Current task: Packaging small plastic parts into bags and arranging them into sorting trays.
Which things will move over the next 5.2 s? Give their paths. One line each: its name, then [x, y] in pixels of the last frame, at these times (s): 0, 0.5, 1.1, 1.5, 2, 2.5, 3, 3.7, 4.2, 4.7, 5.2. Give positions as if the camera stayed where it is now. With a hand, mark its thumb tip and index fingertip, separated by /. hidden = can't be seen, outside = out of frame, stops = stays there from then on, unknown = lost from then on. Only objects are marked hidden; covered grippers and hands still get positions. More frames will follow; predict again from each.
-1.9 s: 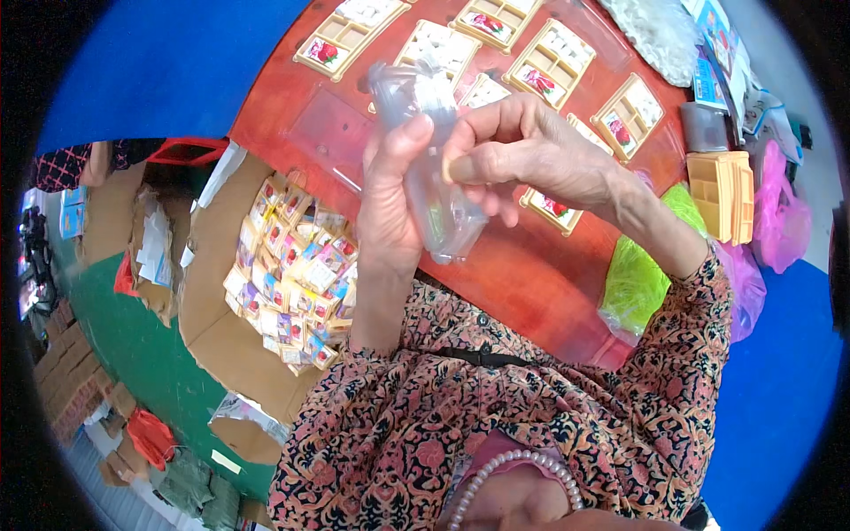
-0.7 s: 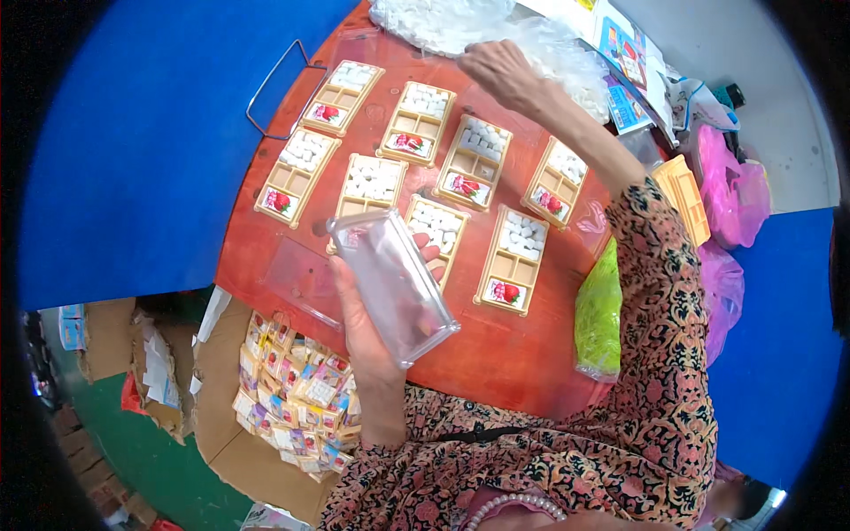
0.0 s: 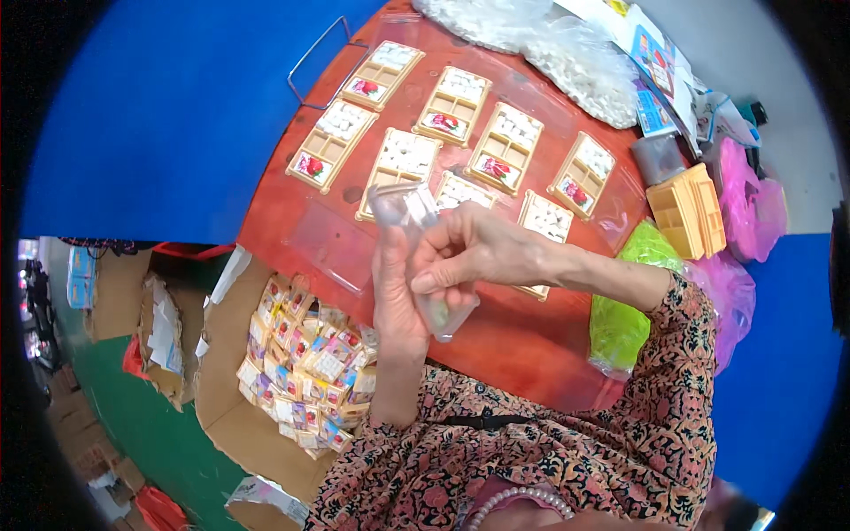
stack of clear plastic lids: [422, 259] [419, 256] [390, 248] [388, 260] [370, 267] [380, 269] [387, 278] [460, 223] [511, 244] [526, 249] [555, 287]
clear plastic lid: hidden hidden [395, 247] [363, 194] [321, 85] [309, 103] [309, 103] hidden hidden hidden hidden
clear plastic lid: hidden hidden hidden hidden hidden hidden [400, 275] [484, 165] [582, 255] [583, 255] [579, 268]
left hand: [374, 237]/[433, 232] [362, 230]/[439, 248] [347, 227]/[394, 204] [349, 235]/[373, 212] [330, 241]/[368, 216] [333, 242]/[371, 218] [340, 245]/[395, 248] [430, 178]/[451, 169] [487, 194]/[523, 186] [521, 207]/[524, 200] [564, 254]/[562, 241]
right hand: [418, 285]/[426, 289] [422, 273]/[420, 286] [417, 244]/[421, 255] [410, 232]/[416, 244] [369, 80]/[370, 79] [350, 198]/[361, 194] [382, 282]/[384, 292] [531, 197]/[535, 208] [612, 247]/[612, 260] [583, 248]/[580, 264] [557, 297]/[555, 309]

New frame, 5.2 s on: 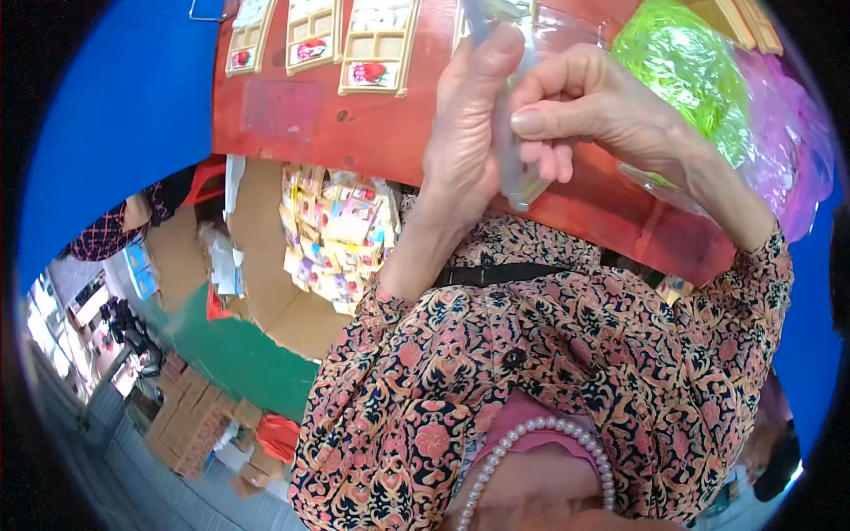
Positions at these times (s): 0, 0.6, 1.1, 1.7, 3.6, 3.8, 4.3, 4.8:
stack of clear plastic lids: [507, 100] [441, 135] [339, 242] [358, 241] [407, 163] [365, 174] [340, 190] [333, 220]
clear plastic lid: [595, 80] [584, 110] stops
clear plastic lid: [515, 113] [499, 156] [420, 157] stops
clear plastic lid: hidden hidden hidden [340, 318] [604, 170] [600, 67] [411, 48] [286, 45]
left hand: [482, 34]/[515, 25] [382, 88]/[436, 64] [274, 248]/[304, 203] [306, 249]/[329, 192] [385, 141]/[370, 101] [313, 168]/[331, 123] [291, 190]/[309, 145] [283, 222]/[297, 179]
right hand: [514, 116]/[521, 139] [507, 155]/[528, 173] [467, 202]/[476, 187] [395, 272]/[402, 262] [571, 136]/[574, 129] [610, 68]/[612, 59] [446, 38]/[459, 35] [321, 30]/[331, 24]

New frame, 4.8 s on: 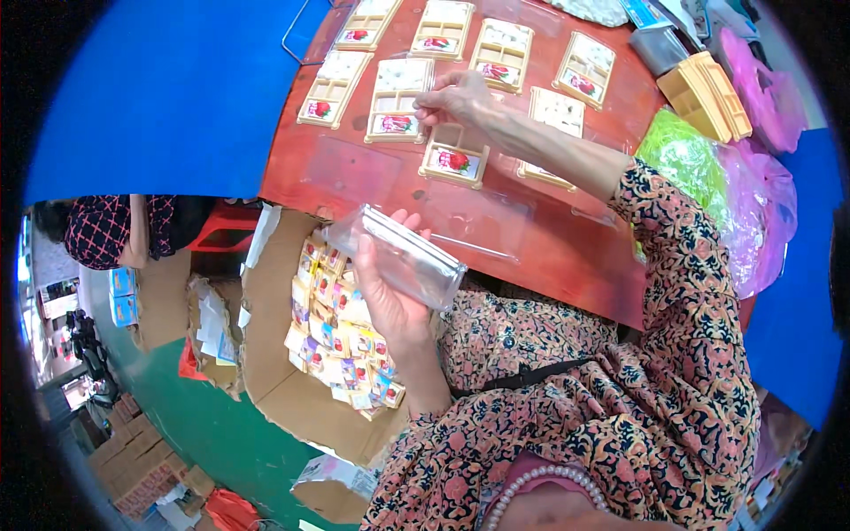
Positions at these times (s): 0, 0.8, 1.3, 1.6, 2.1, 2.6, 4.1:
stack of clear plastic lids: [398, 256] [395, 262] [396, 222] [407, 180] hidden hidden hidden
clear plastic lid: [352, 169] [352, 169] [352, 169] [352, 169] [352, 169] [352, 169] [394, 29]
clear plastic lid: [402, 97] [388, 108] stops
left hand: [358, 240]/[369, 216] [357, 248]/[368, 222] [355, 215]/[362, 188] [351, 166]/[376, 143] [376, 197]/[361, 182] [337, 213]/[315, 214] [329, 118]/[304, 104]
right hand: [416, 101]/[423, 100] [405, 97]/[418, 105] [396, 195]/[399, 180] [456, 234]/[431, 188] [625, 20]/outside [632, 30]/[632, 20] [395, 11]/[393, 19]

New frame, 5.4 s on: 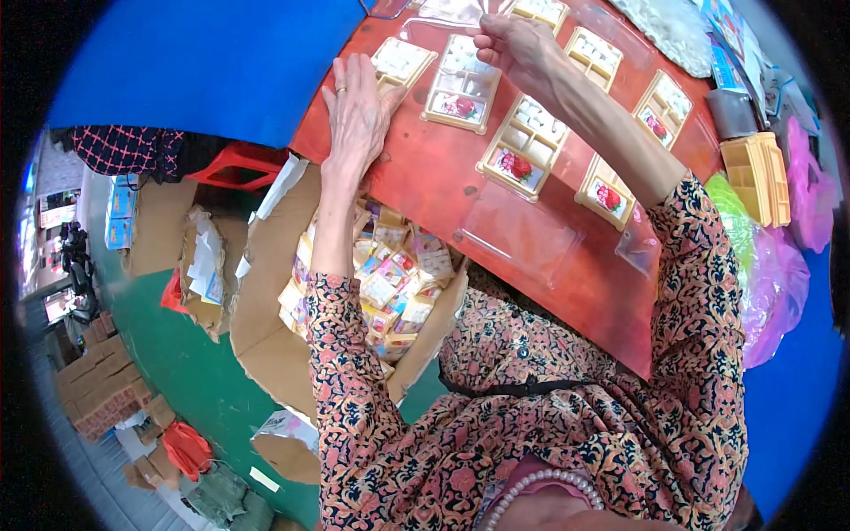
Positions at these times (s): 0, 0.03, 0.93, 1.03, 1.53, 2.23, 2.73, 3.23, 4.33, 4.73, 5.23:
clear plastic lid: [445, 20] [445, 20] [452, 19] [451, 20] [461, 21] [472, 20] [478, 18] [452, 24] [376, 82] [387, 74] [391, 66]
small white plastic piece: hidden hidden hidden hidden [383, 54] [386, 56] [390, 55] [362, 53] hidden hidden hidden
left hand: [402, 89]/[361, 60] [403, 91]/[363, 61] [376, 65]/[371, 50] [372, 62]/[370, 50] [377, 57]/[376, 57] [381, 58]/[379, 57] [386, 58]/[383, 57] [363, 52]/[363, 54] [339, 93]/[340, 97] [345, 87]/[343, 94] [372, 75]/[362, 71]
right hand: [487, 17]/[478, 23] [487, 17]/[478, 23] [493, 18]/[488, 18] [495, 19]/[490, 19] [509, 16]/[505, 14] [523, 15]/[519, 15] [527, 11]/[522, 14] [506, 7]/[500, 12] [401, 71]/[402, 85] [404, 80]/[414, 91] [402, 61]/[403, 51]

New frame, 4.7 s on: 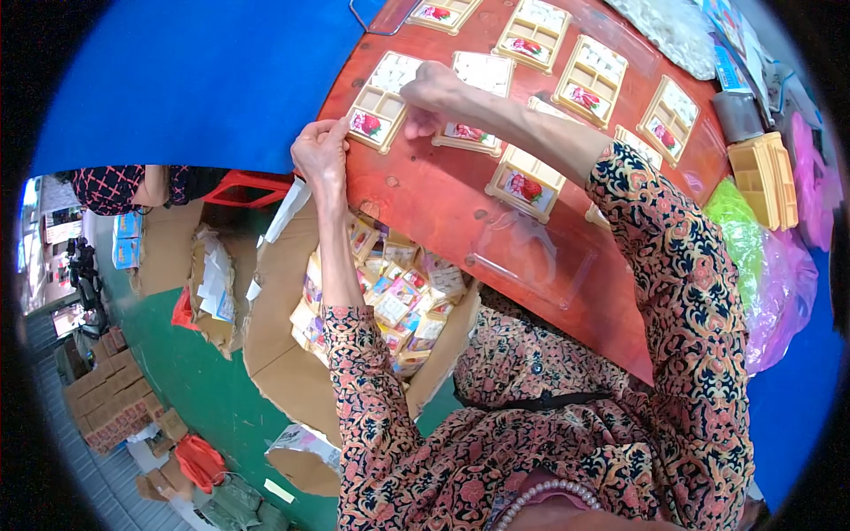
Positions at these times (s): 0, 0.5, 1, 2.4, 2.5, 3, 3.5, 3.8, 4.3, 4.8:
beige tray with white pieces: [385, 101] [389, 96] [401, 64] [383, 91] stops
clear bag of white pieces: [668, 35] [668, 35] [668, 35] [668, 35] [665, 4] [667, 3] [661, 5] [640, 7] [667, 6] [674, 22]
left hand: [344, 119]/[342, 125] [370, 106]/[360, 101] [410, 55]/[400, 57] [463, 88]/[478, 74] [468, 88]/[483, 75] [471, 93]/[482, 83] [478, 91]/[489, 81] [453, 117]/[464, 104] [436, 133]/[448, 118] [435, 156]/[444, 138]
right hand: [403, 108]/[415, 118] [400, 89]/[401, 78] [420, 62]/[425, 48] outside outside outside outside outside [637, 6]/outside [579, 19]/[584, 14]

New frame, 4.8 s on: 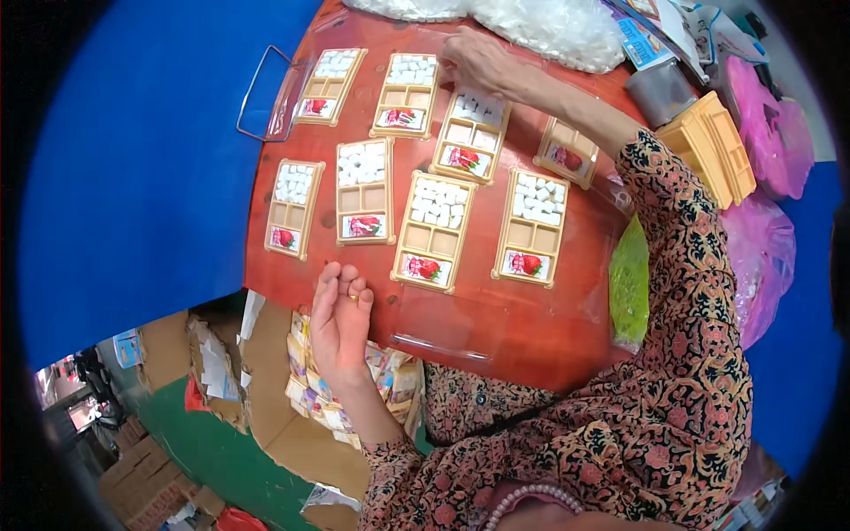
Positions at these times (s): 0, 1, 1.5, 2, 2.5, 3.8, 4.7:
clear plastic lid: [478, 64] [472, 120] [467, 156] [506, 178] [450, 220] [439, 219] [410, 222]
clear plastic lid: [449, 327] [449, 327] [449, 327] [449, 327] [449, 327] [464, 323] [609, 236]
beige tray with white pieces: [433, 231] [433, 231] [433, 231] [433, 231] [433, 231] [440, 221] [412, 223]
left hand: [328, 286]/[331, 268] [374, 231]/[354, 205] [388, 210]/[366, 186] [415, 233]/[404, 208] [383, 240]/[383, 229] [435, 235]/[420, 210] [463, 227]/[462, 198]
right hand: [447, 73]/[450, 66] [433, 86]/[438, 70] [451, 117]/[454, 110] [492, 135]/[490, 125] [466, 204]/[463, 196] [495, 353]/[491, 344] [633, 239]/[637, 253]

